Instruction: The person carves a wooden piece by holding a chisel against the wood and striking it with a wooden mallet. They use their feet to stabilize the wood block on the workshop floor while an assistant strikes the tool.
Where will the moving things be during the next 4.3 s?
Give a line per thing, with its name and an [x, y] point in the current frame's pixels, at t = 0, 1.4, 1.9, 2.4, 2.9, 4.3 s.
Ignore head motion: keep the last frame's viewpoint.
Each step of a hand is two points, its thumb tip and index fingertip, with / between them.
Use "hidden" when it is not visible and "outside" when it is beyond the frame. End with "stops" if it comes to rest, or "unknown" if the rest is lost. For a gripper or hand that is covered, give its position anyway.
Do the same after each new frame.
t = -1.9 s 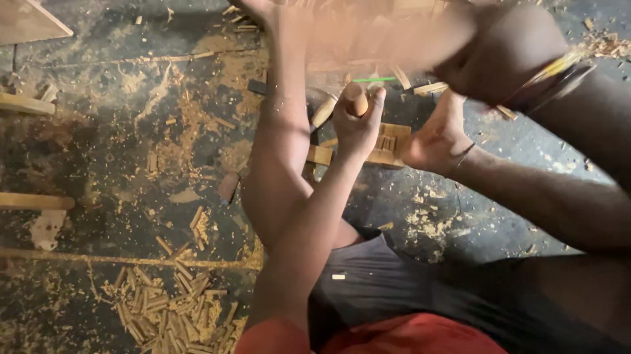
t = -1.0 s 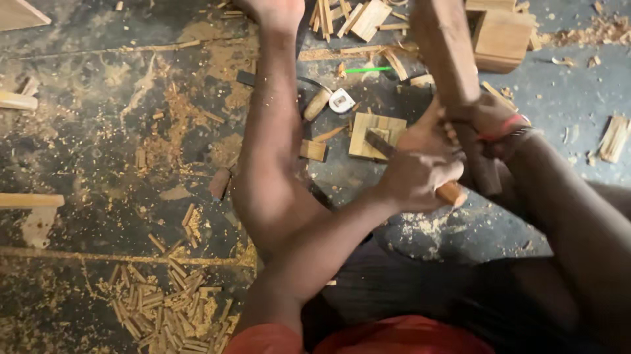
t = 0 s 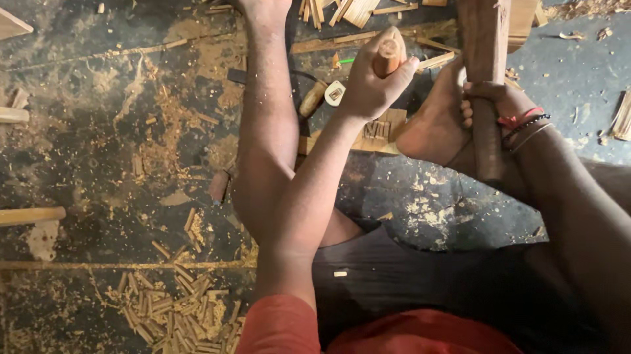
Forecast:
wooden-handled chisel: [385, 65] [385, 71] [398, 61] [384, 63] [334, 75] [358, 87]
wooden mallet: [485, 64] [485, 72] [489, 76] [536, 11] [510, 50] [488, 76]
left hand: [416, 63]/[399, 69] [417, 68]/[398, 70] [424, 60]/[407, 68] [408, 60]/[396, 65] [333, 29]/[324, 33] [382, 70]/[375, 81]
right hand: [466, 90]/[465, 89] [466, 91]/[468, 89] [465, 100]/[467, 96] [479, 82]/[500, 73] [483, 89]/[487, 83] [469, 97]/[469, 99]

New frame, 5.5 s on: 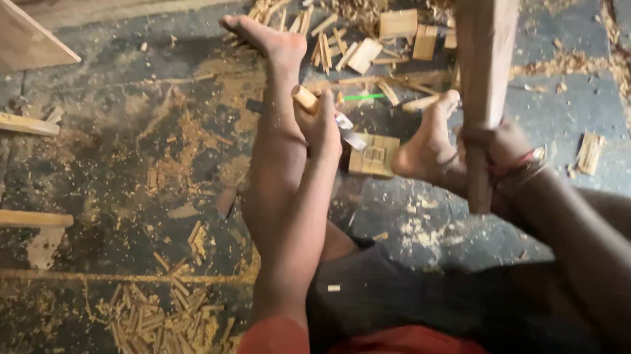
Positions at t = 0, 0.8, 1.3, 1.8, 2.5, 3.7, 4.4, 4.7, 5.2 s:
wooden-handled chisel: [330, 116] [327, 121] [328, 132] [326, 132] [407, 124] [321, 101] [351, 177] [315, 143] [375, 104]
wooden mallet: [483, 88] [484, 97] [364, 80] [365, 85] [442, 107] [423, 104] [423, 99] [426, 95] [445, 99]
left hand: [332, 98]/[320, 95] [320, 107]/[313, 111] [338, 104]/[328, 104] [340, 110]/[329, 107] [422, 120]/[413, 118] [324, 80]/[309, 67] [366, 155]/[357, 164] [327, 128]/[320, 125] [405, 108]/[392, 110]
right hand: [461, 128]/[464, 127] [455, 132]/[460, 125] [389, 66]/[396, 44] [422, 91]/[437, 86] [434, 126]/[433, 133] [416, 131]/[421, 137] [418, 136]/[426, 139] [419, 134]/[424, 137] [434, 129]/[436, 136]

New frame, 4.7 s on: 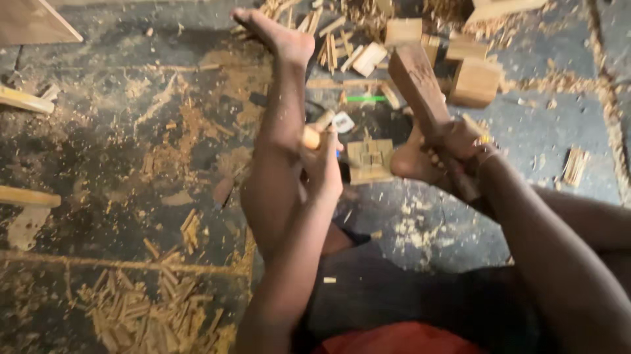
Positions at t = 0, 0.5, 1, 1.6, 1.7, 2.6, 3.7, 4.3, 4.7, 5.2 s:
wooden-handled chisel: [330, 148] [389, 114] [401, 132] [357, 133] [335, 135] [357, 113] [357, 124] [348, 130] [347, 130] [336, 128]
wooden mallet: [432, 113] [450, 118] [573, 152] [533, 130] [523, 137] [549, 151] [415, 70] [420, 86] [463, 134] [459, 131]
left hand: [343, 134]/[336, 131] [417, 119]/[405, 121] [426, 131]/[427, 120] [381, 123]/[373, 130] [353, 115]/[344, 120] [376, 99]/[369, 91] [372, 100]/[362, 98] [361, 116]/[353, 114] [361, 112]/[353, 114] [349, 108]/[340, 105]
right hand: [424, 148]/[429, 152] [438, 145]/[440, 151] [469, 127]/[478, 123] [509, 155]/[505, 159] [503, 161]/[500, 167] [424, 160]/[425, 121] [423, 160]/[421, 118] [436, 120]/[452, 91] [450, 156]/[456, 153] [444, 167]/[452, 160]

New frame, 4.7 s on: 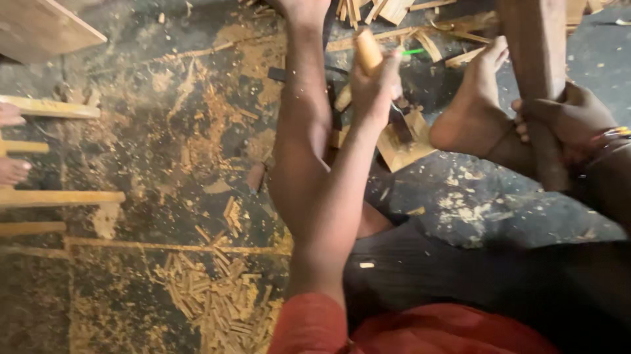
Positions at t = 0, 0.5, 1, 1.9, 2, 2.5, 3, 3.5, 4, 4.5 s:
wooden-handled chisel: [383, 84] [369, 83] [387, 74] [372, 93] [373, 101] [360, 105] [362, 97] [439, 96] [502, 75] [510, 90]
wooden mallet: [539, 74] [534, 72] [582, 50] [438, 17] [431, 17] [445, 39] [545, 56] [553, 39] [550, 46] [552, 64]
square wood block with carved recess: [405, 140] [405, 140] [405, 140] [405, 140] [405, 140] [405, 140] [405, 140] [405, 140] [405, 140] [422, 155]
left hand: [399, 60]/[389, 62] [385, 56]/[373, 54] [404, 49]/[392, 40] [382, 55]/[367, 52] [382, 61]/[366, 58] [355, 70]/[342, 71] [352, 54]/[353, 63] [460, 103]/[443, 79] [521, 38]/[509, 30] [408, 181]/[405, 124]
right hand: [517, 106]/[526, 100] [508, 122]/[521, 112] [464, 85]/[475, 74] [489, 34]/[499, 2] [482, 39]/[492, 2] [481, 68]/[489, 32] [519, 72]/[521, 74] [527, 75]/[527, 77] [529, 91]/[511, 67] [528, 87]/[497, 96]

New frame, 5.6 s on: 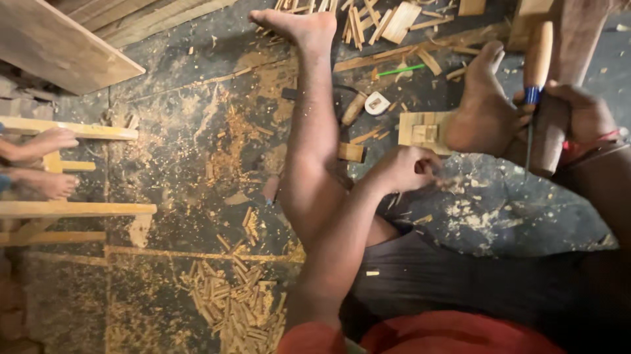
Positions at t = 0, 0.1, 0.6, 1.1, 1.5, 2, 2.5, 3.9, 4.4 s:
wooden-handled chisel: [532, 94] [534, 97] [531, 91] [522, 93] [523, 92] [530, 89] [525, 95] [455, 110] [389, 97]
wooden mallet: [566, 69] [571, 70] [569, 67] [556, 70] [560, 69] [570, 64] [562, 69] [488, 47] [513, 80]
left hand: [428, 167]/[431, 159] [429, 154]/[431, 141] [429, 133]/[427, 127] [424, 136]/[426, 134] [431, 133]/[431, 133] [432, 159]/[440, 126] [432, 163]/[432, 132] [443, 81]/[446, 60] [413, 82]/[402, 88]
right hand: [550, 85]/[525, 97] [551, 87]/[523, 99] [549, 84]/[519, 94] [542, 86]/[518, 94] [541, 84]/[512, 95] [546, 83]/[517, 95] [544, 86]/[514, 99] [470, 122]/[472, 83] [516, 126]/[507, 111]

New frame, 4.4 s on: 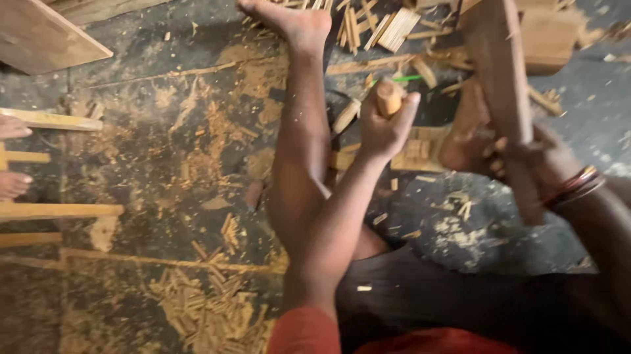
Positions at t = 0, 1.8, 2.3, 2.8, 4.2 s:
wooden-handled chisel: [390, 108] [423, 109] [385, 106] [395, 93] [415, 85]
wooden mallet: [505, 98] outside [594, 66] [568, 92] outside
left hand: [415, 95]/[404, 100] [449, 104]/[437, 108] [398, 84]/[389, 86] [420, 82]/[408, 94] [441, 82]/[433, 84]
right hand: [507, 143]/[497, 127] [488, 50]/[420, 76] [545, 67]/[537, 71] [538, 125]/[533, 130] [430, 97]/[430, 103]

